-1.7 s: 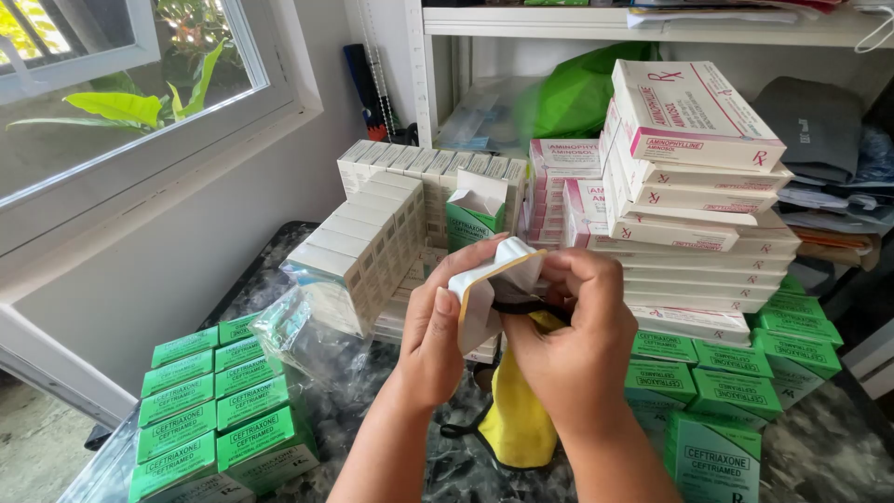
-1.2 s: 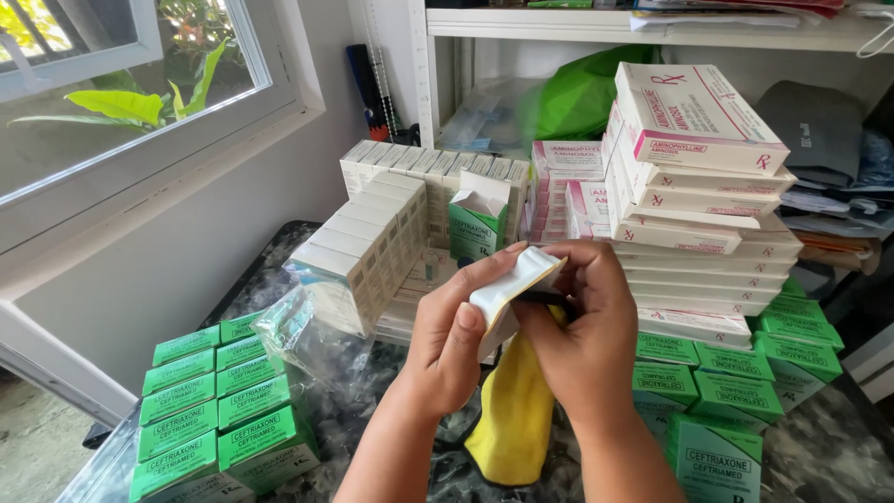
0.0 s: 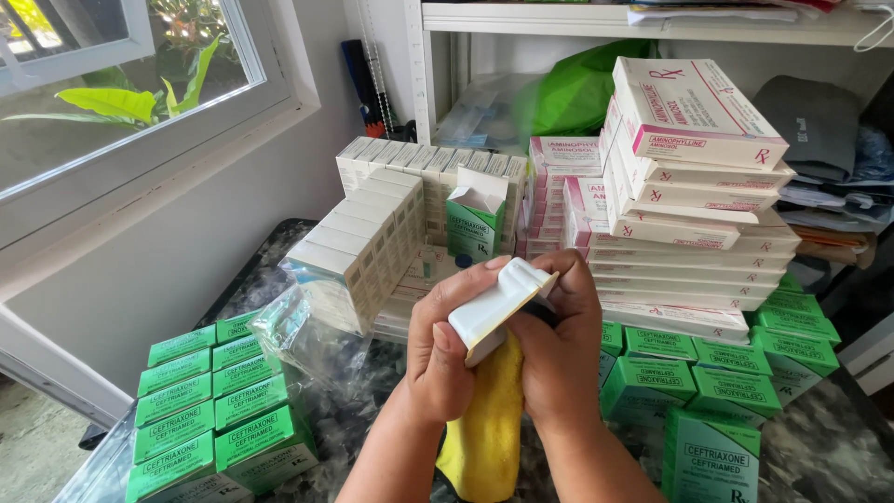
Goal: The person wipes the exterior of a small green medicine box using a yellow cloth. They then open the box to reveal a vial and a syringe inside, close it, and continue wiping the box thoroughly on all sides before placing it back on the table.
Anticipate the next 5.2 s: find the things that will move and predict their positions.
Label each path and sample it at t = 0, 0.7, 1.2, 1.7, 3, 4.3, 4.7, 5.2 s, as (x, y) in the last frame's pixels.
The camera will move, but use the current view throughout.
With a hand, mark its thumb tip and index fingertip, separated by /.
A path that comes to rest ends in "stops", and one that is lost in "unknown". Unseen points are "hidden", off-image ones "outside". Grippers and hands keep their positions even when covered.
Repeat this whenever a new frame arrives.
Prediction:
white plastic tray: (499, 305) (498, 307) (500, 299) (494, 296) (500, 286) (501, 292) (488, 282) (488, 283)
left hand: (443, 332)/(491, 275) (444, 338)/(490, 281) (446, 319)/(494, 270) (447, 312)/(494, 266) (458, 301)/(500, 256) (459, 301)/(506, 264) (436, 289)/(483, 254) (440, 285)/(487, 254)
right hand: (508, 308)/(533, 278) (508, 307)/(529, 288) (509, 302)/(528, 289) (509, 299)/(517, 280) (517, 294)/(520, 268) (503, 296)/(508, 269) (500, 297)/(503, 260) (502, 294)/(504, 260)

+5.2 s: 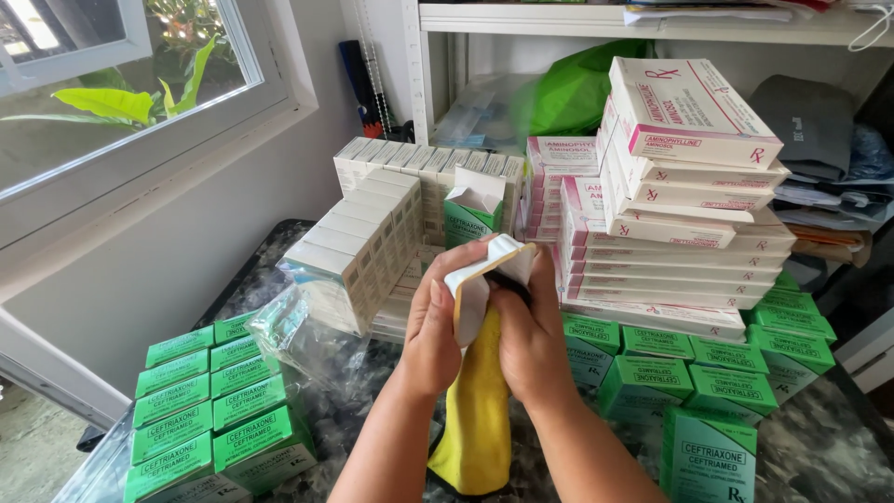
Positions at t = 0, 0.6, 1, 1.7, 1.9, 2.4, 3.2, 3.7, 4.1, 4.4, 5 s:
white plastic tray: (485, 279) (481, 280) (490, 281) (471, 283) (429, 272) (445, 271) (487, 271) (489, 268) (368, 242) (439, 254) (502, 287)
yellow and gray cloth: (474, 408) (471, 407) (478, 408) (480, 408) (491, 403) (505, 383) (513, 388) (521, 375) (524, 418) (492, 389) (490, 387)
left hand: (437, 281)/(485, 250) (433, 280)/(481, 250) (451, 290)/(492, 254) (417, 281)/(458, 243) (375, 270)/(412, 222) (390, 263)/(444, 221) (442, 262)/(491, 243) (447, 253)/(475, 232) (314, 240)/(364, 210) (379, 236)/(433, 228) (489, 272)/(512, 261)
right hand: (500, 291)/(502, 257) (500, 293)/(502, 258) (505, 286)/(503, 249) (487, 306)/(491, 263) (523, 297)/(492, 256) (523, 273)/(541, 267) (506, 270)/(524, 257) (557, 247)/(565, 241) (506, 363)/(496, 356) (498, 278)/(499, 266) (512, 279)/(512, 234)

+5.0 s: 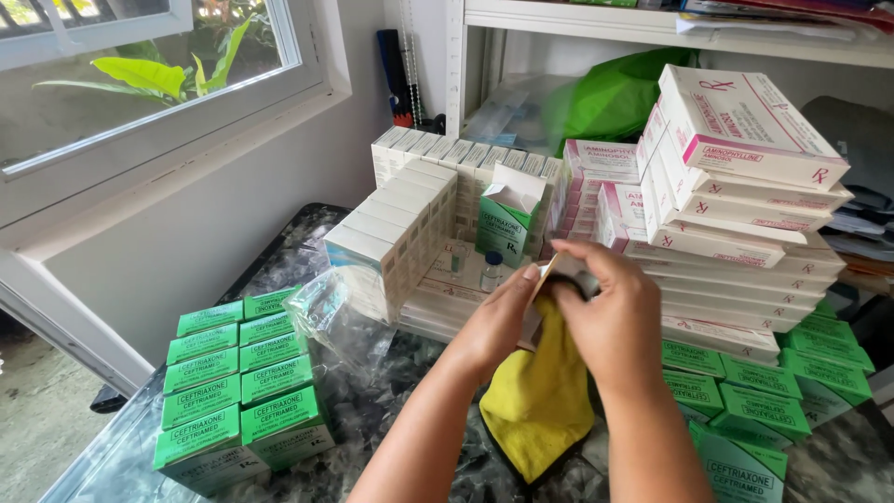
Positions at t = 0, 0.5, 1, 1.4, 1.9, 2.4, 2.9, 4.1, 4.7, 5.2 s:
white plastic tray: (538, 291) (527, 306) (411, 232) (423, 243) (425, 241) (444, 246) (463, 251) (440, 248) (468, 259) (464, 264)
yellow and gray cloth: (539, 391) (541, 396) (516, 406) (517, 424) stops
blue-capped glass vial: (492, 271) (492, 271) (492, 271) (492, 271) hidden hidden hidden (513, 246) (462, 266) (456, 277)
clear glass ampoule: (455, 260) (455, 260) hidden hidden hidden (497, 198) (470, 260) (451, 258) (469, 264) (482, 269)
left hand: (527, 274)/(548, 265) (517, 276)/(540, 272) (354, 222)/(403, 203) (366, 221)/(428, 212) (370, 223)/(424, 211) (386, 223)/(447, 215) (417, 227)/(469, 227) (389, 230)/(450, 226) (419, 237)/(476, 239) (421, 247)/(460, 239)
right hand: (554, 284)/(560, 237) (558, 268)/(553, 238) (514, 347)/(501, 340) (507, 274)/(484, 251) (444, 252)/(452, 241) (512, 160)/(534, 142) (458, 231)/(471, 203) (507, 241)/(514, 216) (441, 272)/(459, 245) (449, 272)/(481, 226)

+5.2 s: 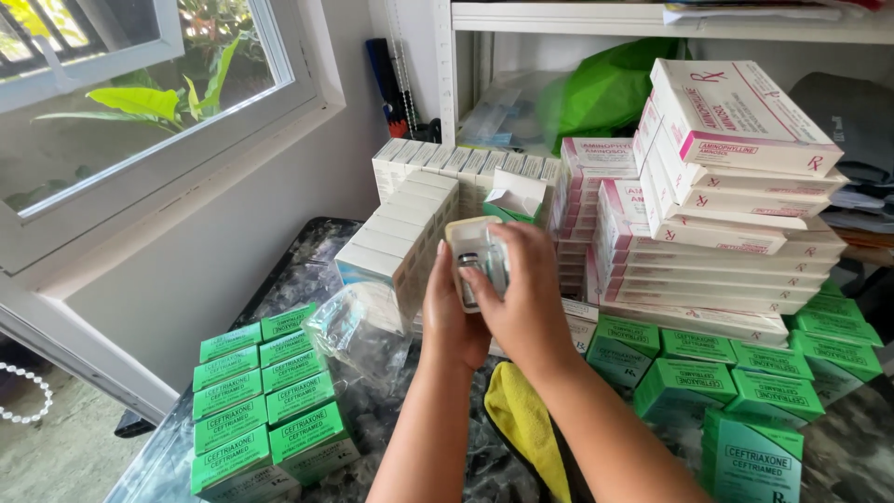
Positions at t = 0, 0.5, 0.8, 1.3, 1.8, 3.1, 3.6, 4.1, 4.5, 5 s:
white plastic tray: (478, 261) (546, 279) (561, 269) (601, 248) (614, 245) (579, 256) (540, 239) hidden hidden hidden
green ceftriaxone box: (514, 204) (514, 204) (514, 204) (514, 204) (514, 204) (485, 264) (498, 258) (516, 261) (505, 260) (459, 261)
blue-capped glass vial: (471, 275) (527, 289) (533, 280) (566, 257) (576, 256) (544, 266) hidden hidden hidden hidden
clear glass ampoule: (496, 265) (551, 277) (564, 275) (610, 248) (619, 249) (580, 257) hidden hidden hidden hidden
left hand: (434, 247)/(471, 237) (513, 262)/(527, 273) (510, 265)/(515, 262) (474, 262)/(470, 236) (529, 308)/(530, 275) (506, 274)/(472, 255) (485, 282)/(493, 238) (494, 298)/(519, 232) (490, 312)/(504, 225) (481, 303)/(520, 236)
right hand: (465, 271)/(494, 225) (527, 285)/(540, 230) (544, 267)/(555, 244) (580, 245)/(595, 226) (590, 243)/(596, 228) (549, 258)/(574, 235) (514, 258)/(536, 227) (528, 240)/(540, 205) (526, 265)/(529, 258) (511, 284)/(508, 283)

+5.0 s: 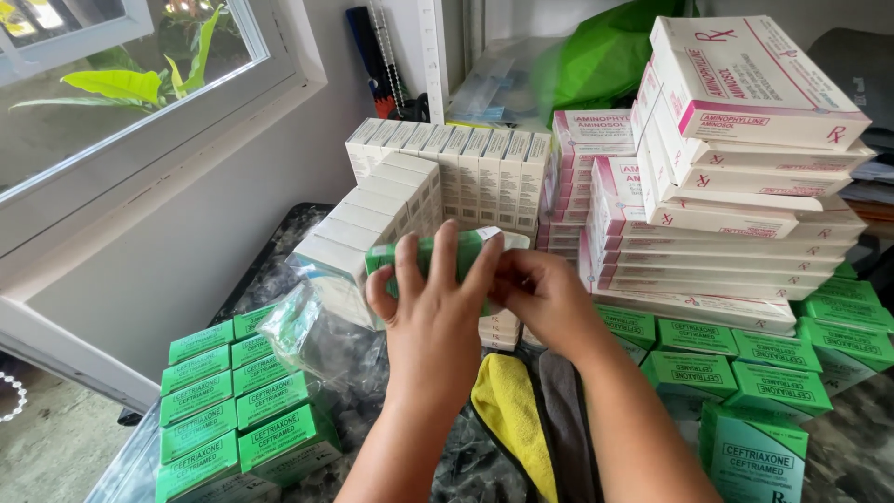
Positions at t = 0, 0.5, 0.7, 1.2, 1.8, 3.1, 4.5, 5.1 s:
white plastic tray: hidden (510, 247) (510, 247) (510, 247) (510, 247) (510, 247) (530, 182) (527, 229)
green ceftriaxone box: (433, 263) (413, 290) (411, 282) (454, 259) (446, 247) (422, 217) (460, 257) (455, 258)
clear glass ampoule: hidden hidden hidden hidden hidden hidden (524, 203) (527, 249)
folded white leaflet: hidden hidden hidden hidden hidden hidden (550, 178) (552, 220)
left hand: (454, 311)/(492, 237) (456, 325)/(483, 280) (461, 326)/(493, 278) (452, 318)/(490, 255) (447, 282)/(456, 246) (380, 242)/(372, 213) (428, 291)/(420, 288) (431, 289)/(422, 284)
right hand: (492, 285)/(489, 283) (459, 322)/(453, 314) (462, 316)/(448, 295) (476, 294)/(463, 279) (482, 279)/(481, 260) (514, 231)/(521, 216) (532, 170)/(556, 155) (536, 213)/(557, 197)

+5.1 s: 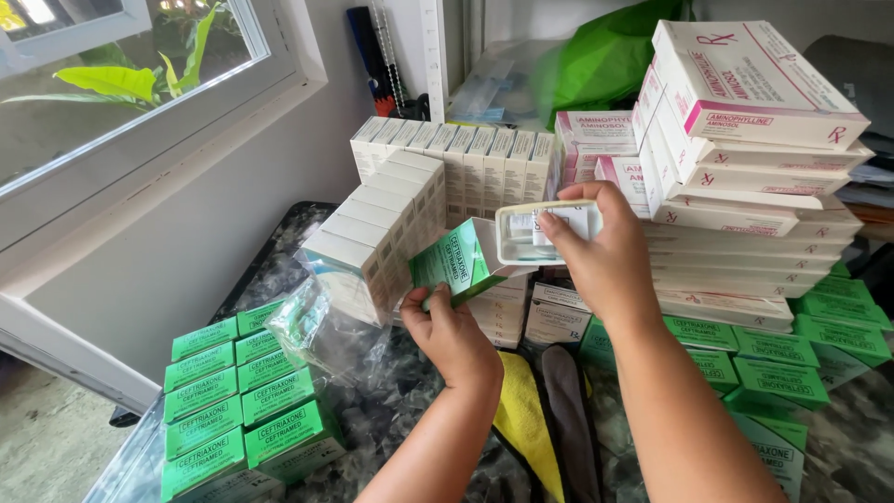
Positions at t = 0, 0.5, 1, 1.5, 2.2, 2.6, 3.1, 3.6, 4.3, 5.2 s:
green ceftriaxone box: (460, 261) (464, 265) (469, 265) (481, 264) (481, 267) (479, 266) (478, 272) (478, 270) (483, 264) (515, 308)
folded white leaflet: (559, 225) (563, 238) (563, 234) (552, 242) hidden hidden hidden hidden hidden hidden
left hand: (436, 292)/(427, 287) (446, 290)/(434, 281) (452, 292)/(435, 284) (470, 298)/(447, 284) (471, 291)/(449, 279) (473, 292)/(448, 277) (464, 291)/(443, 278) (459, 291)/(439, 280) (473, 282)/(434, 268) (525, 312)/(495, 251)
right hand: (543, 217)/(564, 202) (546, 233)/(560, 215) (547, 229)/(561, 213) (528, 241)/(550, 216) (526, 255)/(526, 229) (525, 252)/(523, 252) (533, 296)/(536, 228) (520, 287)/(549, 214) (532, 269)/(533, 223) (558, 252)/(537, 240)

